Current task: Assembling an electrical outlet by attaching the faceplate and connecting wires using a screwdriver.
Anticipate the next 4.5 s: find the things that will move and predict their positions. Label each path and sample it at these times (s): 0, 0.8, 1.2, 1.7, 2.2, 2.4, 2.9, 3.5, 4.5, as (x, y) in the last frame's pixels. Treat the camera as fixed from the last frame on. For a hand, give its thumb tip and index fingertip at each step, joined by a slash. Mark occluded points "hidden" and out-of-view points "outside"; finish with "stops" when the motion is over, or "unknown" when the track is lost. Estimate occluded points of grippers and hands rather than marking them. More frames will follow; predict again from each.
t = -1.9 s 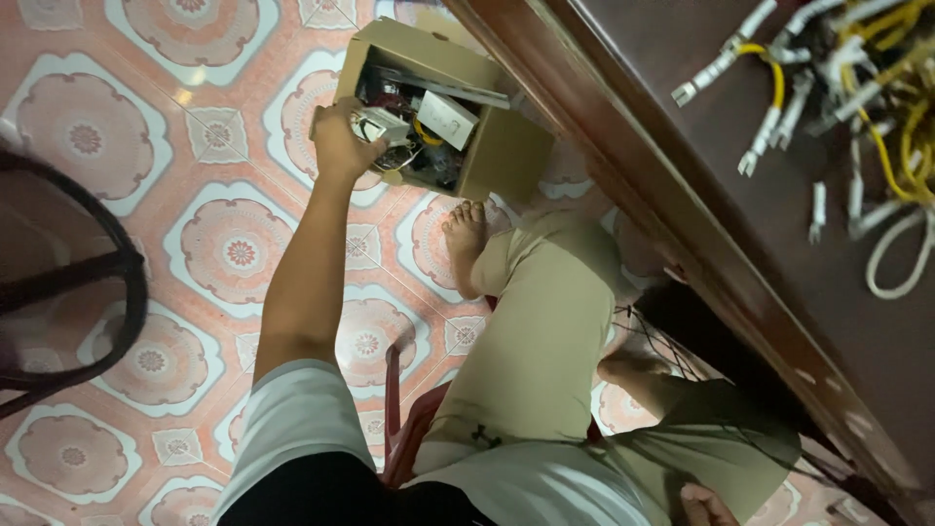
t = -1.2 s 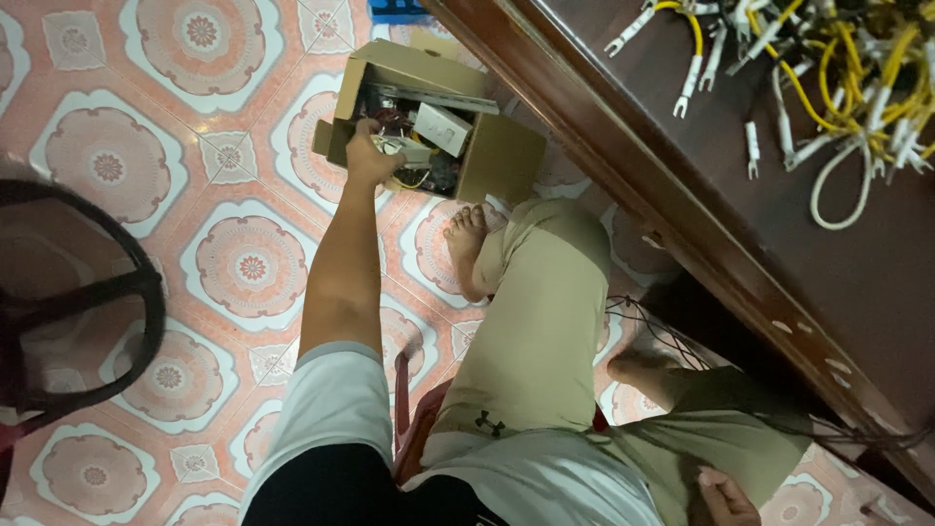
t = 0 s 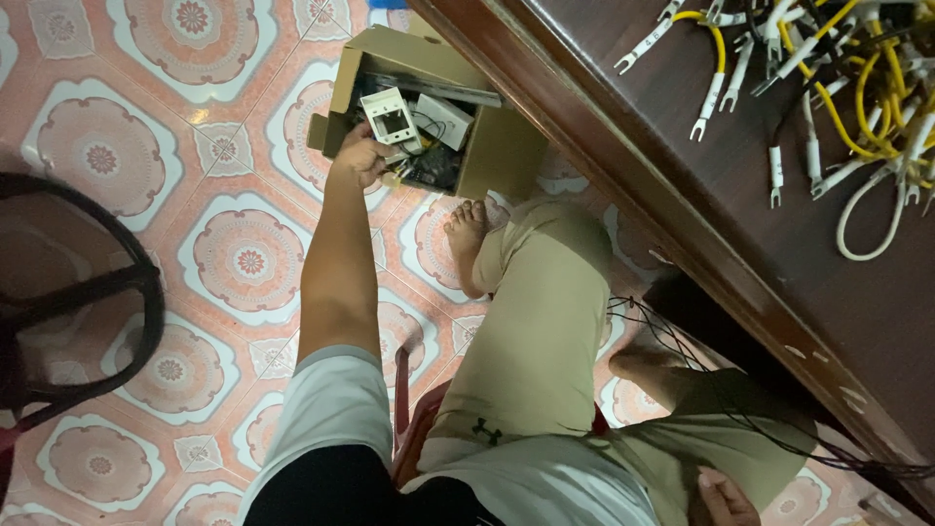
cream electrical outlet with back box and black wire: (390, 118) (385, 113) (370, 94) (304, 195) outside outside outside outside outside
left hand: (395, 153)/(386, 124) (389, 147)/(378, 123) (385, 132)/(378, 99) (347, 256)/(315, 162) outside outside outside outside outside
right hand: (704, 478)/(697, 475) (706, 481)/(688, 470) (706, 484)/(688, 473) (679, 491)/(673, 475) outside outside outside outside outside

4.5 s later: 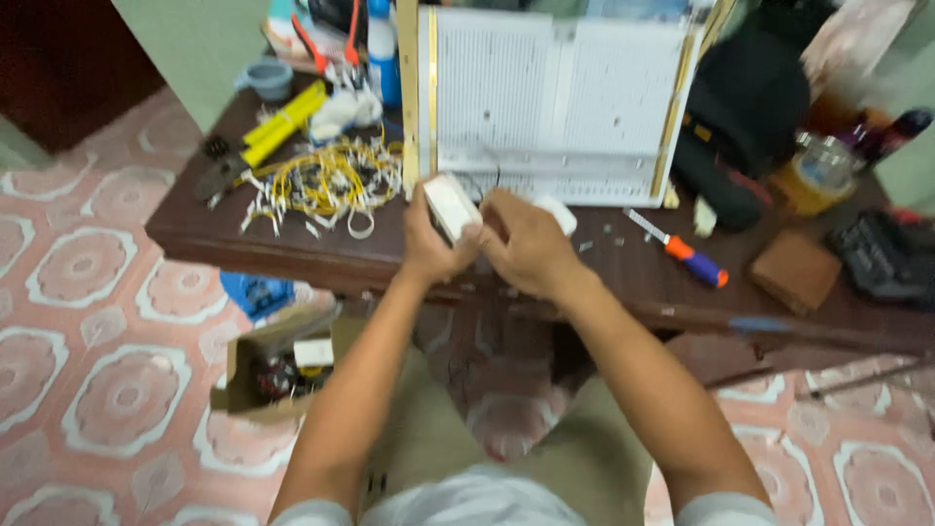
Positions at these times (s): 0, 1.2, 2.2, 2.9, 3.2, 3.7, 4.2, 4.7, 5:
cream electrical outlet with back box and black wire: (451, 209) (449, 218) (468, 219) (443, 208) (434, 215) (422, 212) (422, 215) (425, 205) (425, 206)
cream rectangular faceplate frame: hidden (467, 214) (484, 212) (463, 200) (455, 214) (442, 212) (440, 212) (446, 196) (447, 196)
left hand: (483, 231)/(447, 187) (483, 255)/(459, 201) (494, 253)/(462, 193) (482, 240)/(453, 187) (471, 234)/(453, 192) (442, 201)/(437, 178) (434, 199)/(417, 161) (467, 227)/(408, 166) (463, 219)/(406, 168)
right hand: (464, 222)/(481, 219) (466, 216)/(471, 242) (479, 183)/(492, 221) (451, 164)/(458, 204) (454, 171)/(463, 197) (437, 254)/(433, 158) (442, 266)/(412, 162) (433, 197)/(441, 169) (452, 185)/(438, 171)

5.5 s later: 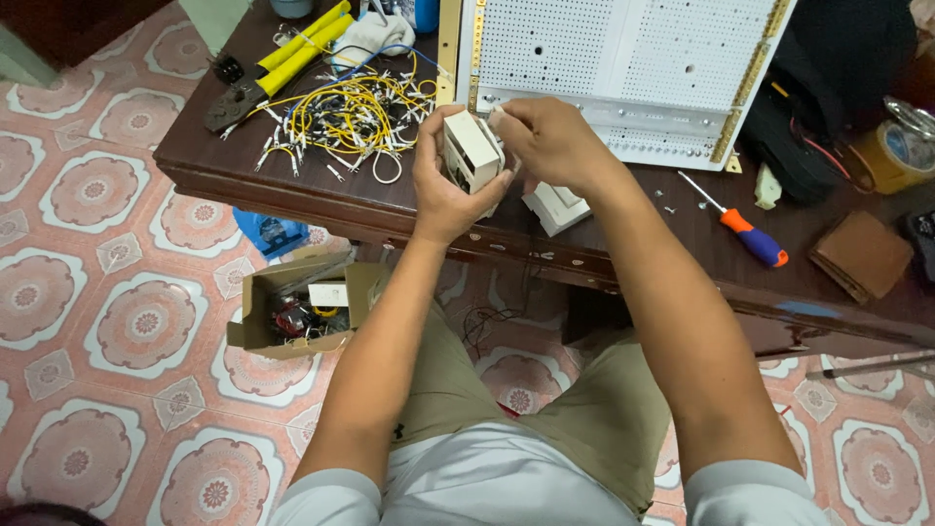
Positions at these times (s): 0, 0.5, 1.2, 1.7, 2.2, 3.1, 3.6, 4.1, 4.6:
cream electrical outlet with back box and black wire: (472, 152) (443, 147) (441, 152) (438, 153) (434, 153) (422, 160) (423, 162) (438, 206) (456, 293)
cream rectangular faceplate frame: (500, 139) (463, 129) (460, 135) (459, 136) (450, 135) (542, 66) (824, 138) (779, 191) (789, 200)
left hand: (507, 169)/(458, 111) (470, 144)/(422, 101) (445, 124)/(433, 104) (440, 124)/(428, 104) (436, 124)/(413, 107) (403, 136)/(414, 101) (411, 148)/(414, 102) (412, 201)/(435, 144) (451, 312)/(450, 206)
right hand: (498, 118)/(494, 145) (480, 159)/(486, 148) (472, 200)/(486, 189) (478, 194)/(490, 183) (461, 176)/(474, 164) (571, 68)/(556, 90) (861, 151)/(834, 167) (803, 191)/(828, 176) (539, 332)/(526, 247)

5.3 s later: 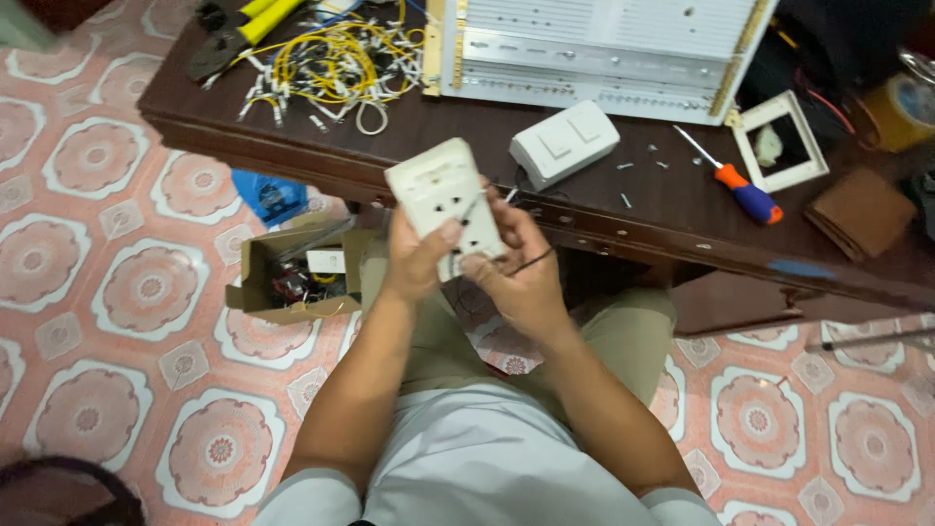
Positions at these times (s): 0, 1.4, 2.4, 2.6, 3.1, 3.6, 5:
cream electrical outlet with back box and black wire: (447, 209) (453, 247) (466, 249) (476, 257) (489, 263) (489, 272) (454, 271)
orange and blue screwdriver: (733, 180) (733, 180) (733, 180) (733, 180) (733, 180) (733, 180) (529, 269)
small silver screw: (625, 200) hidden hidden hidden hidden (497, 239) (469, 233)
left hand: (459, 232)/(454, 173) (472, 256)/(463, 204) (493, 258)/(479, 216) (500, 263)/(488, 218) (509, 270)/(500, 228) (497, 273)/(499, 240) (443, 303)/(471, 205)
right hand: (471, 259)/(491, 211) (474, 215)/(468, 213) (480, 215)/(483, 213) (485, 218)/(498, 218) (496, 219)/(513, 229) (642, 178)/(661, 186) (568, 310)/(602, 251)

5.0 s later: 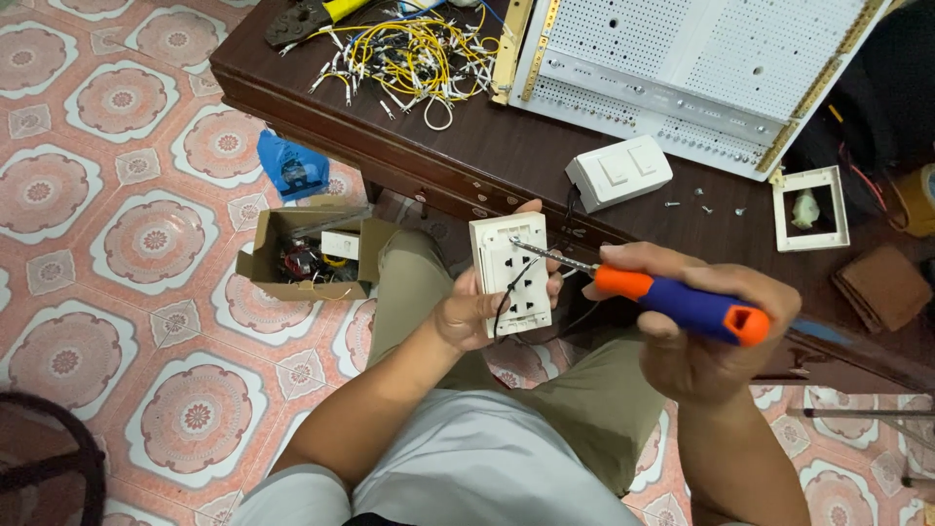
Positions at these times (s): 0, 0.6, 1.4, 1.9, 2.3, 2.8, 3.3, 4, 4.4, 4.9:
cream electrical outlet with back box and black wire: (511, 273) (509, 273) (509, 277) (513, 281) (513, 283) (516, 280) (518, 273) (528, 275) (534, 273) (544, 284)
orange and blue screwdriver: (628, 283) (620, 285) (574, 261) (572, 262) (551, 277) (560, 264) (560, 237) (600, 207) (621, 209) (610, 229)
small silver screw: (514, 240) (513, 242) (510, 245) (513, 249) (517, 245) (522, 240) (529, 234) (536, 236) (544, 233) (550, 234)
left hand: (503, 302)/(534, 213) (504, 303)/(533, 208) (486, 288)/(533, 217) (496, 292)/(536, 224) (495, 290)/(531, 244) (503, 284)/(539, 243) (512, 269)/(540, 242) (530, 269)/(550, 243) (536, 262)/(557, 239) (547, 277)/(565, 252)
right hand: (663, 329)/(701, 278) (641, 327)/(683, 278) (553, 285)/(548, 246) (583, 252)/(553, 252) (551, 273)/(548, 259) (554, 279)/(556, 254) (544, 238)/(548, 232) (553, 221)/(561, 209) (567, 219)/(574, 206) (569, 233)/(581, 228)

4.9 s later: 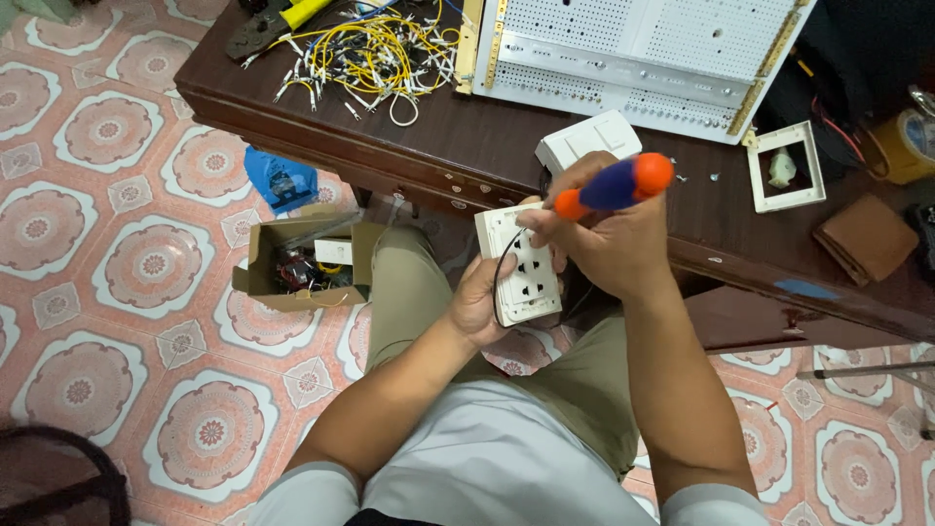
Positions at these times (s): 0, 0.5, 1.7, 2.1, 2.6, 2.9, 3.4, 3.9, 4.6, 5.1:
cream electrical outlet with back box and black wire: (519, 264) (516, 256) (520, 262) (515, 254) (510, 251) (511, 255) (504, 255) (507, 259) (479, 222) (474, 221)
orange and blue screwdriver: (574, 203) (597, 192) (595, 207) (603, 210) (584, 209) (583, 211) (558, 209) (581, 198) (651, 160) (655, 186)
small silver screw: (510, 213) (516, 214) (522, 222) (517, 216) (511, 212) (512, 217) hidden hidden (464, 182) (460, 182)
left hand: (521, 258)/(537, 231) (518, 249)/(532, 219) (522, 257)/(537, 206) (517, 252)/(529, 197) (509, 247)/(519, 188) (511, 253)/(520, 190) (502, 259)/(513, 216) (506, 256)/(521, 216) (464, 208)/(511, 182) (467, 218)/(494, 150)
right hand: (527, 209)/(539, 203) (539, 206)/(544, 204) (541, 220)/(560, 212) (542, 212)/(549, 201) (536, 207)/(534, 195) (522, 211)/(535, 197) (515, 215)/(516, 213) (543, 198)/(541, 200) (639, 179)/(650, 173) (620, 194)/(623, 196)

